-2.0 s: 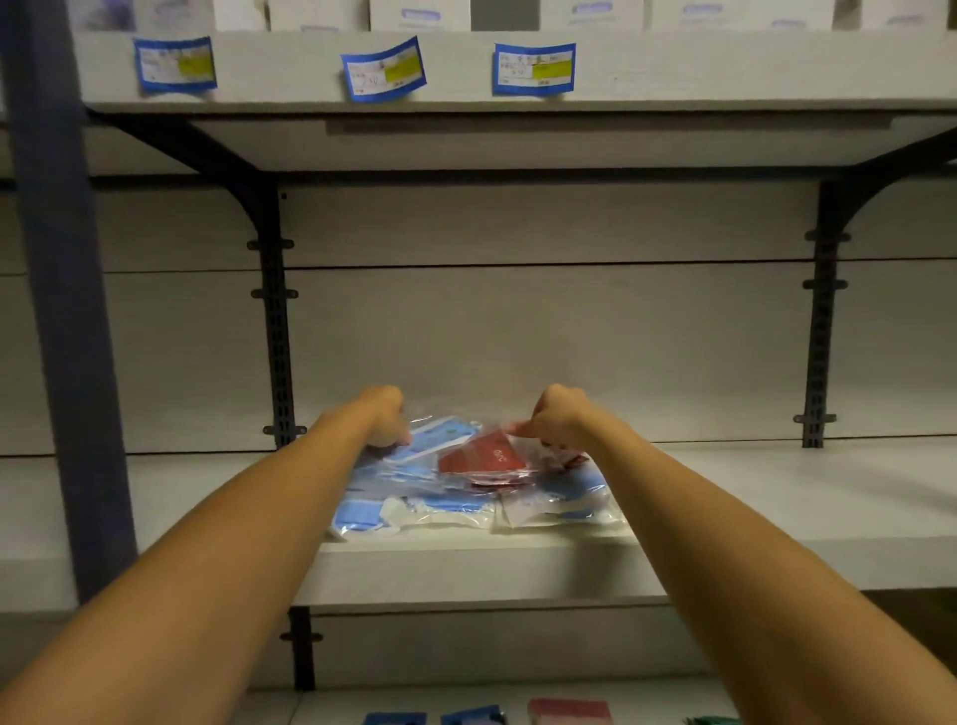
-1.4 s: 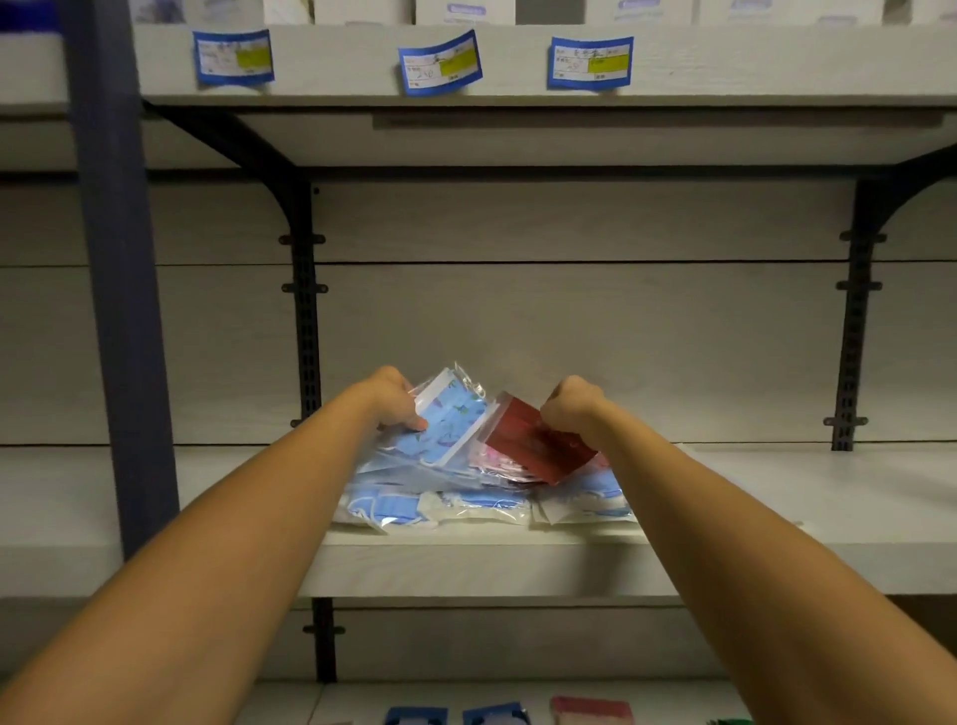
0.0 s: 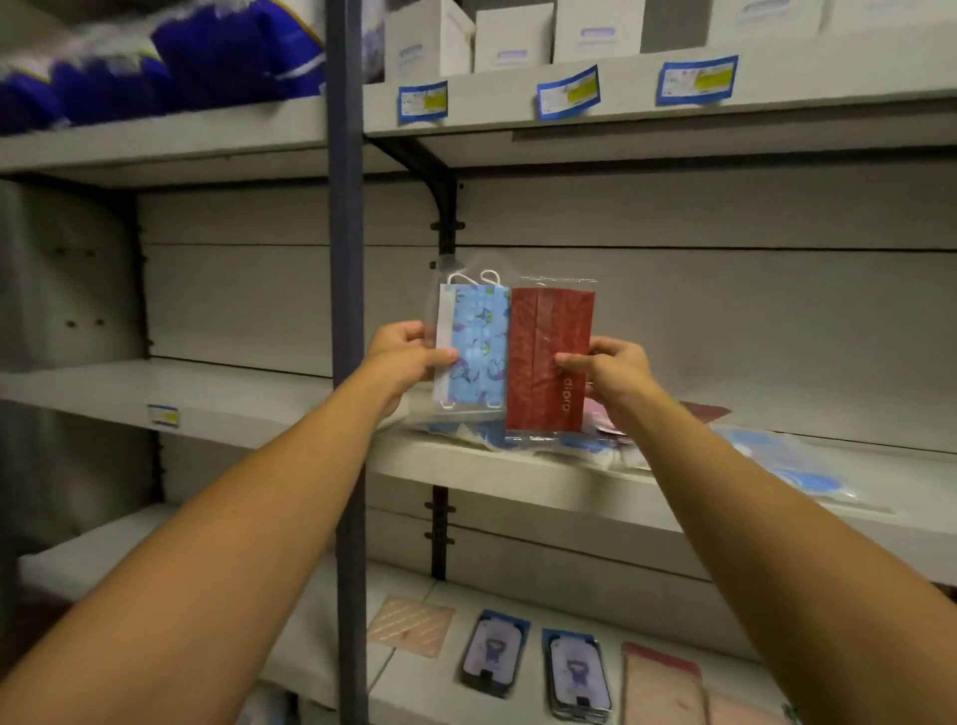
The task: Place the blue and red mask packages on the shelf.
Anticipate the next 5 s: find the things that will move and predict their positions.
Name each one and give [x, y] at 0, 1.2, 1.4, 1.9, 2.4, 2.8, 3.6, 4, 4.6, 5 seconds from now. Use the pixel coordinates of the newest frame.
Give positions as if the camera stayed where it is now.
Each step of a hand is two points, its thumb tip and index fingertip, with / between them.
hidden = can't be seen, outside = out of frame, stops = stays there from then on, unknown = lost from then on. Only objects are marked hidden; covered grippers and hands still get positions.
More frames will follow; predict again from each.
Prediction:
red mask package: [549, 360] [68, 378] [43, 388] [47, 339] [87, 316] [90, 315] [51, 319] [82, 348] [52, 347] [39, 345]
blue patterned mask package: [473, 345] outside outside outside outside outside outside outside stops
left hand: [456, 360]/[450, 342] outside outside outside outside [15, 327]/[7, 323] [48, 306]/[38, 302] [47, 291]/[37, 288] [52, 287]/[39, 284] [52, 289]/[45, 286]
right hand: [555, 363]/[560, 356] [110, 380]/[119, 369] [87, 388]/[95, 380] [84, 340]/[92, 334] [118, 321]/[125, 315] [132, 320]/[138, 315] [126, 330]/[134, 325] [125, 362]/[156, 361] [107, 360]/[136, 354] [106, 362]/[124, 359]

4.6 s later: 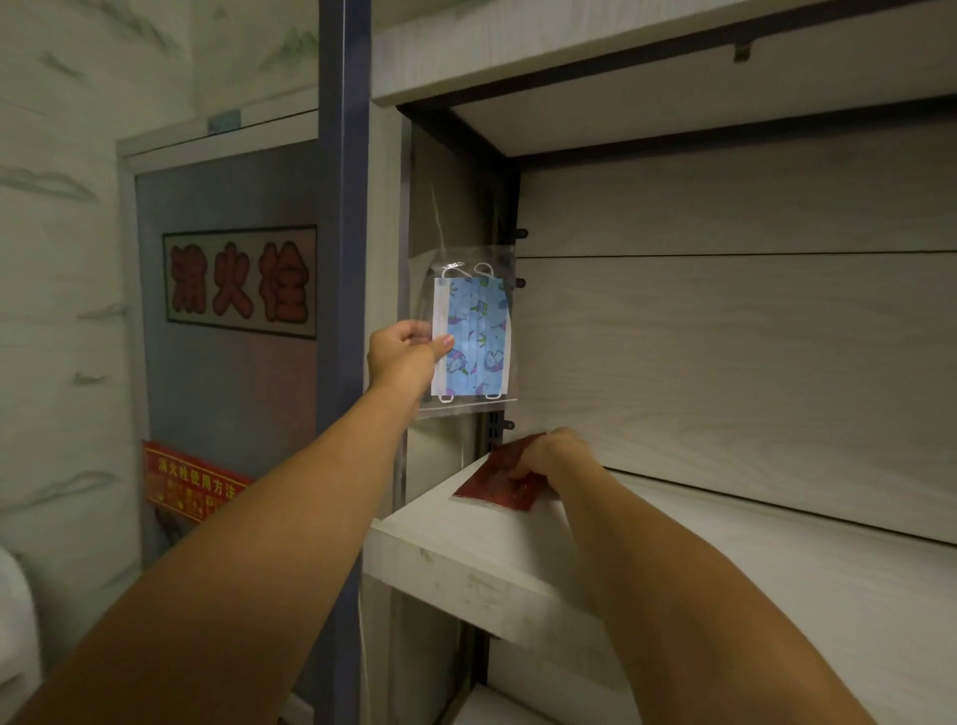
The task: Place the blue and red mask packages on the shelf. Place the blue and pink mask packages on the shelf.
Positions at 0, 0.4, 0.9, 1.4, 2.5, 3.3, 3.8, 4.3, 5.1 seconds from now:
red mask package: [502, 474] [501, 478] [481, 483] [461, 493] [461, 493] [461, 493] [461, 493] [461, 493] hidden
blue patterned mask package: [471, 336] [473, 340] [472, 339] [540, 375] [604, 505] [619, 520] stops
left hand: [448, 338]/[435, 333] [449, 342]/[436, 336] [447, 345]/[436, 340] [516, 380]/[508, 373] [603, 509]/[560, 478] [594, 475]/[555, 456] [720, 493]/[708, 466] outside unknown
right hand: [502, 468]/[538, 456] [505, 475]/[538, 471] [508, 461]/[539, 467] [635, 463]/[651, 450] [745, 501]/[764, 491] [740, 514]/[768, 490] [926, 581]/outside outside unknown

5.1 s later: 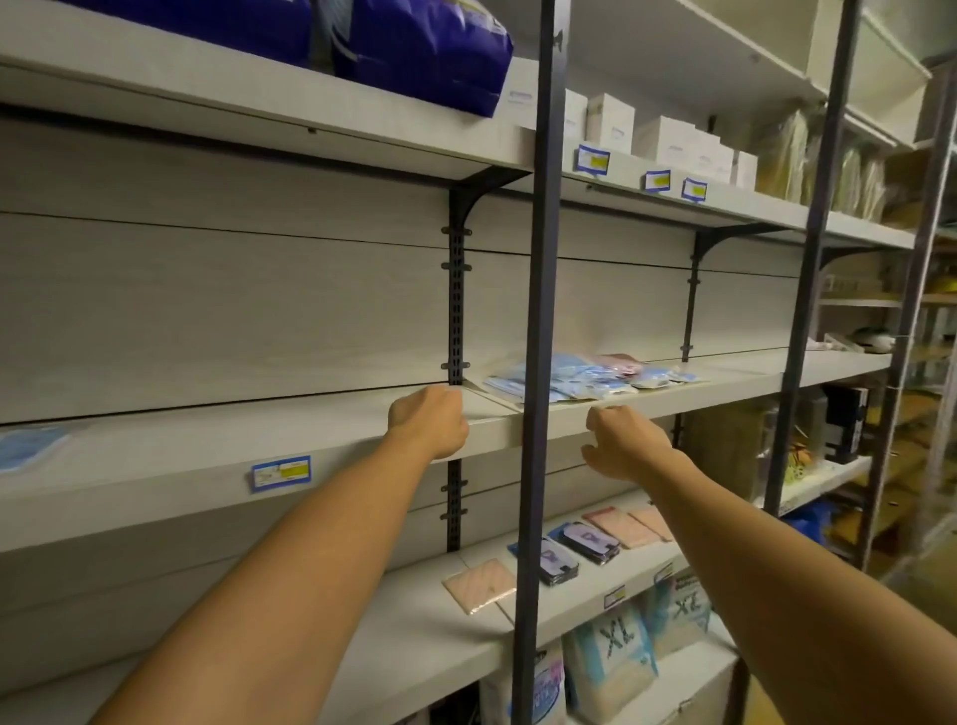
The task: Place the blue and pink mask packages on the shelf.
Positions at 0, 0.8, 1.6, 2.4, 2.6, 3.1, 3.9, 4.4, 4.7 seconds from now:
blue patterned mask package: hidden hidden [564, 363] [564, 363] [564, 363] [564, 363] [562, 348] [591, 344] [596, 354]
pink patterned mask package: [616, 362] [616, 362] [616, 362] [616, 362] [616, 362] [616, 362] [625, 348] [644, 359] [637, 368]
left hand: [455, 410]/[449, 412] [515, 385]/[507, 389] [570, 397]/[557, 400] [594, 354]/[587, 356] [571, 346]/[563, 351] [567, 354]/[553, 367] [565, 346]/[549, 336] [589, 342]/[587, 335] [592, 352]/[588, 345]
right hand: [585, 444]/[589, 430] [641, 418]/[642, 409] [675, 398]/[671, 390] [671, 368]/[666, 356] [650, 353]/[657, 353] [607, 354]/[626, 360] [623, 340]/[624, 344] [639, 365]/[637, 362] [633, 371]/[629, 375]

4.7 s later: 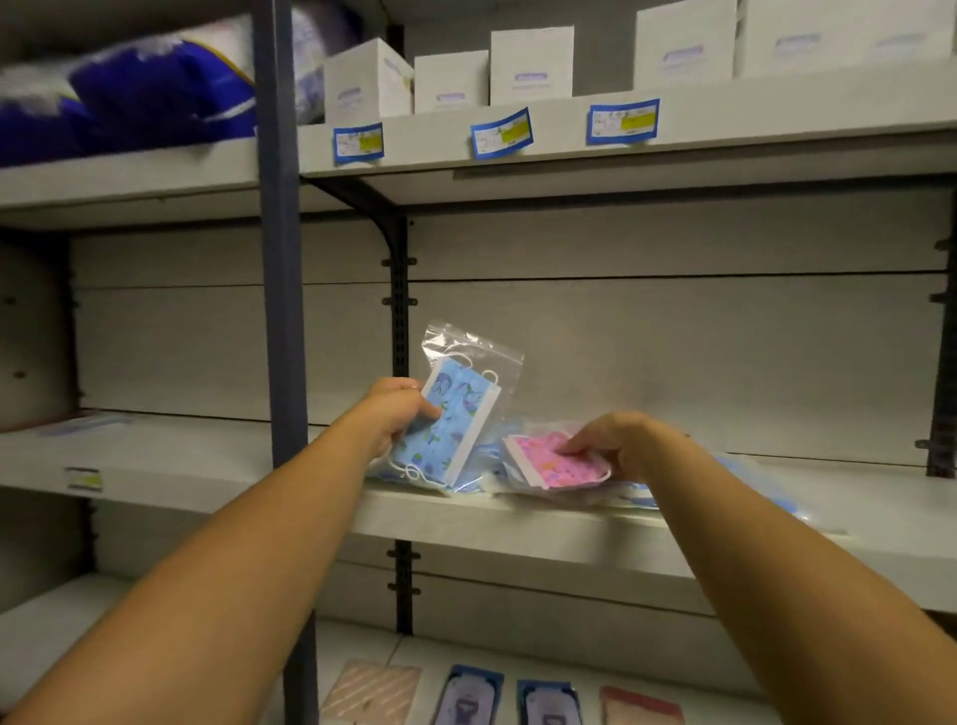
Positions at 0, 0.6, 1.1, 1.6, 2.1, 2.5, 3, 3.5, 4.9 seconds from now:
blue patterned mask package: [447, 422] [357, 417] [151, 441] outside outside outside outside outside [66, 420]
pink patterned mask package: [556, 459] [481, 448] [304, 440] [108, 448] [17, 451] [32, 416] [79, 376] [81, 366] [127, 396]
left hand: [435, 418]/[437, 407] [340, 421]/[332, 402] [134, 442]/[129, 425] outside outside outside outside outside [80, 422]/[79, 416]
right hand: [557, 462]/[571, 470] [486, 444]/[495, 416] [312, 433]/[318, 422] [119, 441]/[160, 413] [31, 441]/[76, 419] [45, 404]/[80, 390] [90, 368]/[114, 358] [91, 359]/[116, 351] [150, 396]/[157, 389]

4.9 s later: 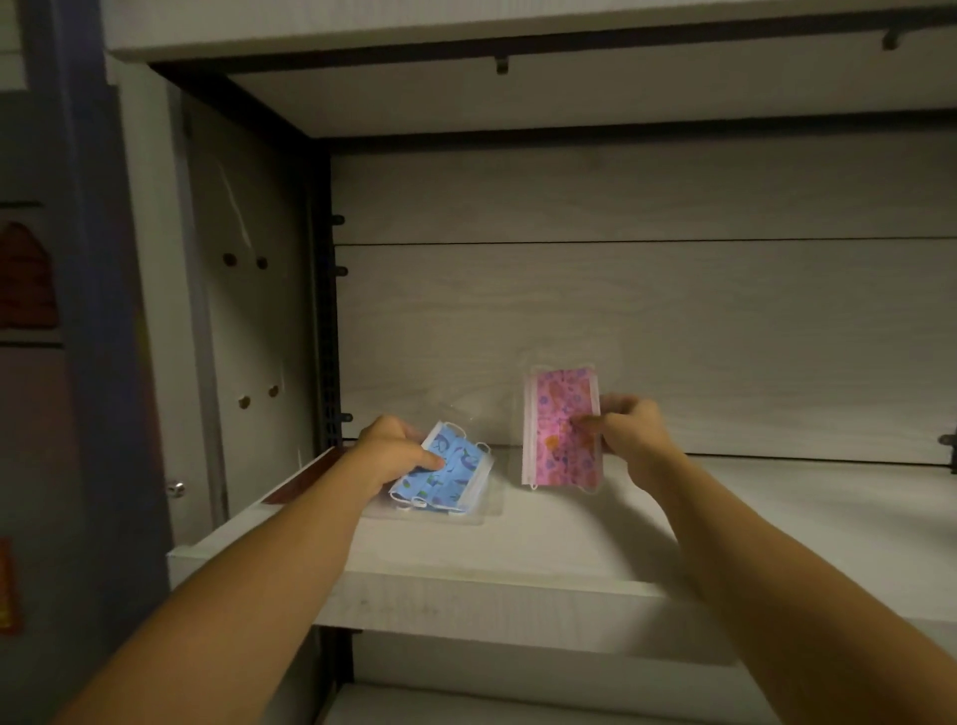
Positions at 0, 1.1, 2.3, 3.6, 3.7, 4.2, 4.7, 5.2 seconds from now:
pink patterned mask package: [562, 428] [552, 478] stops
left hand: [442, 471]/[425, 459] [416, 448]/[416, 430] [446, 452]/[449, 450] outside outside outside outside outside
right hand: [575, 425]/[582, 413] [560, 479]/[577, 475] [618, 458]/[627, 438] outside outside outside outside outside

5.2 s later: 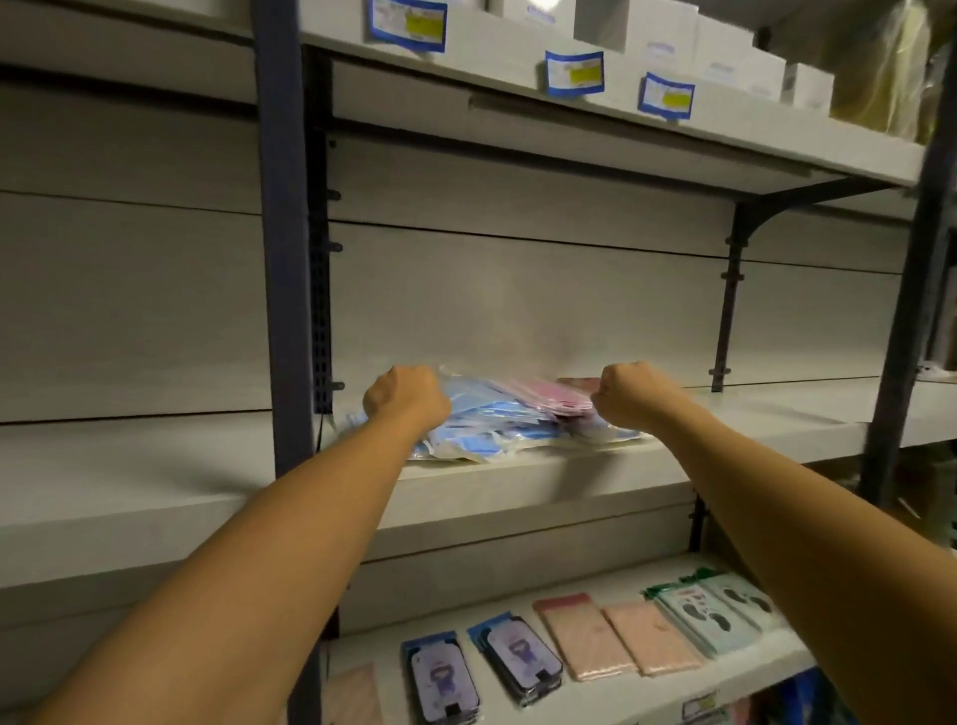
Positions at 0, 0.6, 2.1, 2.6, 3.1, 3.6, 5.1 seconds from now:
plain blue mask package: [468, 395] [462, 400] [383, 409] [4, 500] outside outside outside
pink patterned mask package: [544, 393] [544, 393] [456, 379] [277, 426] outside outside outside
left hand: [430, 399]/[419, 400] [448, 405]/[413, 405] [368, 417]/[339, 397] outside outside outside outside
right hand: [604, 395]/[614, 400] [553, 390]/[580, 396] [479, 392]/[477, 383] [262, 451]/[267, 437] outside outside outside

